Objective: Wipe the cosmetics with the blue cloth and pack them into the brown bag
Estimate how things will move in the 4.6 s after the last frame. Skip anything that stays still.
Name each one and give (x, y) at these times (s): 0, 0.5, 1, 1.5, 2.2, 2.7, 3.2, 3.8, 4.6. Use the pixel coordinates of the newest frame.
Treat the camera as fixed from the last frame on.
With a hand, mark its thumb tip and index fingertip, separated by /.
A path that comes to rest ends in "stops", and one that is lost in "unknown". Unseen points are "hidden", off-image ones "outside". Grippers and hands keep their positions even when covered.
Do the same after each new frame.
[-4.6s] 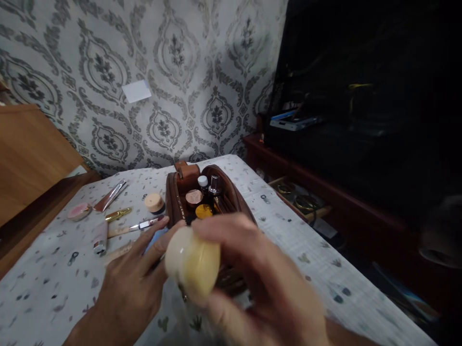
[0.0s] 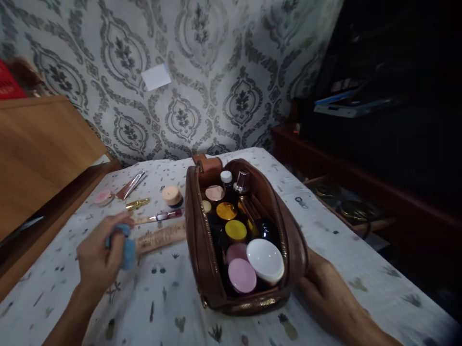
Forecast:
blue cloth: (124, 247) (109, 247) (115, 225) (120, 230) (127, 237) (118, 245) (115, 245) (129, 246) (137, 242)
left hand: (119, 228)/(132, 217) (103, 228)/(112, 219) (127, 224)/(129, 224) (132, 222)/(141, 218) (136, 211)/(142, 204) (142, 221)/(142, 221) (138, 217)/(137, 219) (158, 218)/(153, 226) (166, 217)/(165, 216)
right hand: (281, 255)/(266, 246) (280, 259)/(267, 237) (283, 254)/(272, 247) (278, 256)/(268, 237) (280, 251)/(271, 250) (279, 252)/(272, 251) (279, 254)/(276, 257) (281, 252)/(268, 245) (285, 252)/(280, 260)

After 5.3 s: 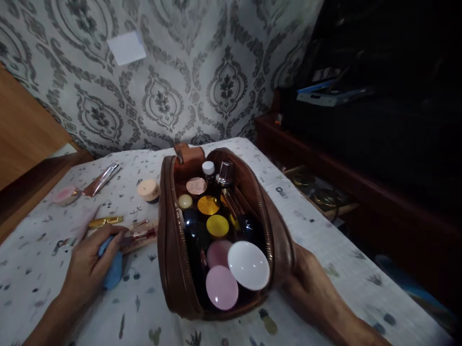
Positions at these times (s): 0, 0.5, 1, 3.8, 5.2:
blue cloth: (111, 264) (115, 261) (114, 264) hidden outside
clear jar with pink lid: (66, 196) (66, 196) (66, 196) hidden (112, 329)
red lip gloss with white cap: (139, 237) (139, 245) (144, 245) (133, 258) (133, 258)
left hand: (122, 235)/(127, 234) (125, 247)/(134, 237) (129, 251)/(134, 244) unknown

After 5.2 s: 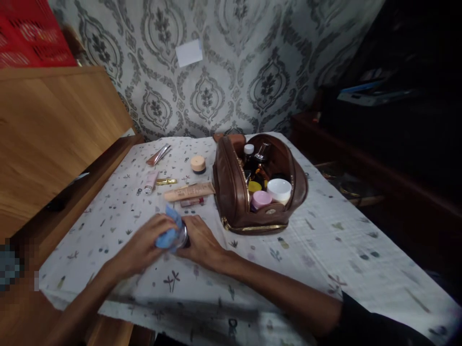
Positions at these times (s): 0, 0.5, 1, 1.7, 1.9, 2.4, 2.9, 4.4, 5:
blue cloth: (170, 231) (165, 233) (170, 214) (176, 214) (171, 211) (171, 211) (173, 211) (182, 212) (181, 212)
clear jar with pink lid: (183, 235) (178, 236) (186, 219) (190, 218) (186, 221) (177, 224) (180, 224) (190, 225) (197, 215)
left hand: (170, 236)/(177, 233) (170, 233)/(172, 226) (174, 220)/(180, 207) (170, 224)/(175, 222) (171, 219)/(176, 211) (172, 219)/(175, 208) (171, 219)/(175, 214) (175, 224)/(180, 218) (172, 229)/(180, 223)
right hand: (176, 251)/(176, 229) (173, 255)/(175, 228) (179, 235)/(185, 207) (183, 230)/(187, 207) (181, 234)/(179, 208) (180, 231)/(181, 209) (182, 224)/(192, 197) (181, 238)/(186, 215) (183, 225)/(194, 203)

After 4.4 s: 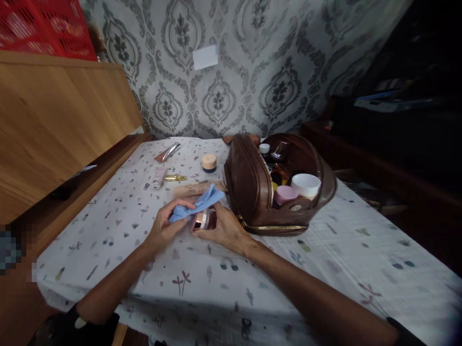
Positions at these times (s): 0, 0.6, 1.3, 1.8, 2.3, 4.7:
blue cloth: (196, 205) (196, 204) (182, 213) (172, 204) hidden (253, 184)
clear jar with pink lid: (204, 220) (213, 210) (199, 210) (187, 211) (222, 173) hidden
left hand: (189, 217)/(193, 211) (186, 222)/(196, 215) (193, 210)/(190, 200) (191, 204)/(185, 193) unknown
right hand: (193, 233)/(198, 210) (199, 218)/(208, 197) (197, 223)/(203, 194) (189, 231)/(199, 192) (241, 196)/(255, 132) unknown

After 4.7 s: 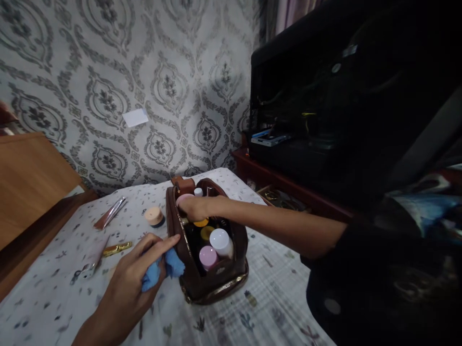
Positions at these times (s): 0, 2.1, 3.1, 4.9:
blue cloth: (163, 268) (154, 248) (124, 248) (134, 316)
left hand: (163, 257)/(182, 238) (150, 248)/(154, 243) (117, 254)/(126, 240) outside/(155, 340)

